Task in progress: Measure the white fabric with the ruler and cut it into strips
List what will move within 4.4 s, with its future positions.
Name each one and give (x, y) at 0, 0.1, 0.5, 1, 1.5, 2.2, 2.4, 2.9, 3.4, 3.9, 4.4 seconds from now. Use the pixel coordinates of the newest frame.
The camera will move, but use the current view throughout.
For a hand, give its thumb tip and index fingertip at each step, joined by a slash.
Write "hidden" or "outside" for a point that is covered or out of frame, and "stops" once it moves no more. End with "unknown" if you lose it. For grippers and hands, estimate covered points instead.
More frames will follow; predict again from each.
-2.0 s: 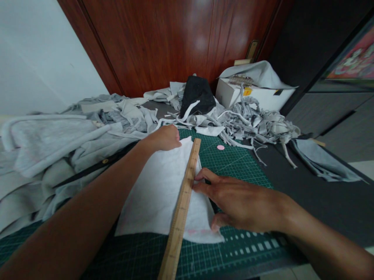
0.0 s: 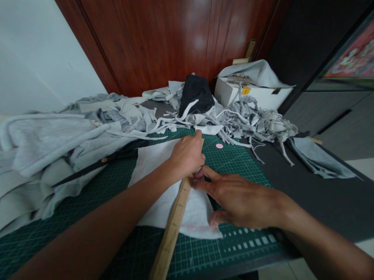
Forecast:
wooden ruler: (183, 193) (183, 192) (175, 189) (167, 188) (174, 190) (175, 192) (180, 193) (185, 192) (186, 191) (186, 190) (185, 187)
left hand: (198, 154)/(201, 140) (198, 156)/(204, 141) (198, 155)/(201, 145) (190, 147)/(194, 140) (187, 152)/(192, 148) (193, 146)/(189, 135) (193, 144)/(188, 135) (194, 149)/(192, 135) (187, 190)/(198, 150) (185, 189)/(194, 148) (181, 188)/(194, 148)
right hand: (214, 225)/(189, 189) (213, 226)/(190, 189) (213, 227)/(193, 194) (213, 225)/(194, 195) (214, 225)/(196, 196) (214, 226)/(195, 194) (213, 224)/(194, 193) (213, 224)/(191, 188) (213, 226)/(191, 186) (212, 225)/(188, 183) (211, 221)/(187, 178)

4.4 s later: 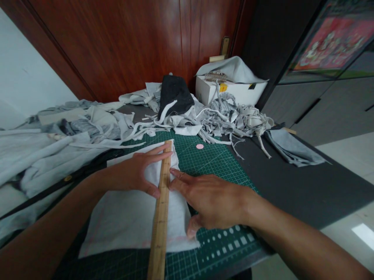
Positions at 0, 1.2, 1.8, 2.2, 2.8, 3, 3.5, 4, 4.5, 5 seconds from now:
wooden ruler: (163, 198) (172, 198) (174, 195) (175, 195) (176, 196) (177, 194) (177, 195) (176, 196) (177, 196) (180, 195)
left hand: (159, 200)/(173, 153) (170, 191)/(174, 149) (173, 187)/(173, 148) (173, 187)/(174, 147) (174, 188)/(174, 148) (175, 190)/(176, 148) (179, 196)/(176, 149) (181, 196)/(177, 149) (179, 202)/(177, 146) (179, 203)/(176, 148)
right hand: (189, 233)/(164, 188) (194, 238)/(173, 178) (191, 236)/(176, 183) (191, 235)/(177, 184) (192, 234)/(177, 186) (194, 235)/(176, 184) (203, 249)/(175, 182) (192, 252)/(178, 186) (198, 261)/(176, 185) (201, 260)/(179, 172)

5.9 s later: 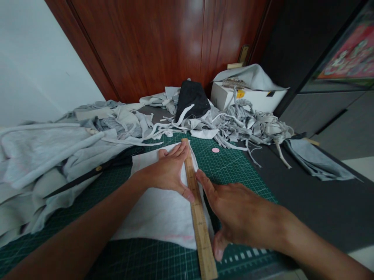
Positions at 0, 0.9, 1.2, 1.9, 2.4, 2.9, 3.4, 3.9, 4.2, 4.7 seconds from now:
pink tailor's chalk: (215, 150) (215, 150) (206, 148) (188, 143) stops
right hand: (218, 250)/(193, 174) (211, 224)/(191, 186) (213, 150)/(211, 150) (185, 142)/(186, 142) (190, 144)/(191, 143) (185, 141)/(188, 141) (190, 142)/(190, 141) (190, 143)/(189, 143) (191, 140)/(190, 141) (189, 143)/(189, 144)

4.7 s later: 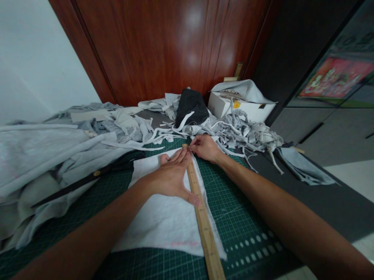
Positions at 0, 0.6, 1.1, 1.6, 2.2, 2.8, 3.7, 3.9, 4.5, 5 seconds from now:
pink tailor's chalk: (191, 149) (193, 158) (194, 156) (193, 156) (192, 156) (192, 153) (192, 153) (193, 169) (195, 161) (194, 161)
right hand: (190, 148)/(190, 149) (192, 158)/(193, 158) (193, 156)/(195, 153) (193, 157)/(193, 155) (194, 157)/(192, 156) (194, 153)/(191, 152) (191, 153)/(190, 151) (190, 171)/(191, 166) (194, 163)/(195, 159) (197, 163)/(195, 161)

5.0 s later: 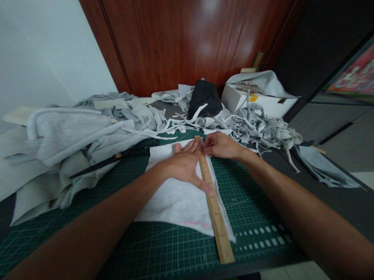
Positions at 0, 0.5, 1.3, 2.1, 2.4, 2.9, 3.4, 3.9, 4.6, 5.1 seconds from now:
pink tailor's chalk: (206, 151) (205, 151) (217, 161) (206, 148) (206, 144) (217, 175) (210, 165) (216, 182) (211, 164) (216, 184)
right hand: (208, 153)/(207, 151) (208, 150)/(205, 150) (216, 164)/(216, 163) (208, 149)/(205, 145) (206, 143)/(205, 141) (213, 174)/(215, 173) (213, 166)/(209, 162) (217, 182)/(216, 181) (214, 163)/(212, 157) (219, 186)/(212, 177)

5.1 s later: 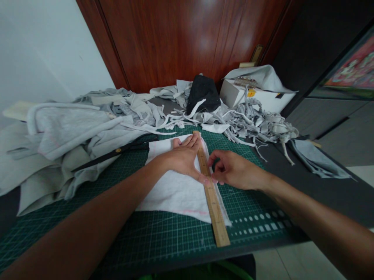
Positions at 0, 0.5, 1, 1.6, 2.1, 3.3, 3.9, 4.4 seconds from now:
wooden ruler: (207, 180) (207, 180) (207, 179) (207, 178) (208, 178) (207, 178) (217, 167) (214, 125)
pink tailor's chalk: (213, 177) (212, 177) (221, 203) (228, 212) (222, 204) (228, 141) stops
left hand: (209, 186)/(200, 137) (209, 185)/(201, 136) (209, 183)/(203, 136) (209, 186)/(200, 136) (209, 186)/(201, 137) (207, 184)/(203, 136) (180, 139)/(180, 128) (139, 152)/(144, 144)
right hand: (216, 178)/(209, 169) (214, 176)/(210, 169) (224, 206)/(217, 201) (227, 206)/(220, 194) (223, 200)/(212, 190) (206, 173)/(212, 166) (227, 175)/(229, 182) (225, 132)/(225, 135)

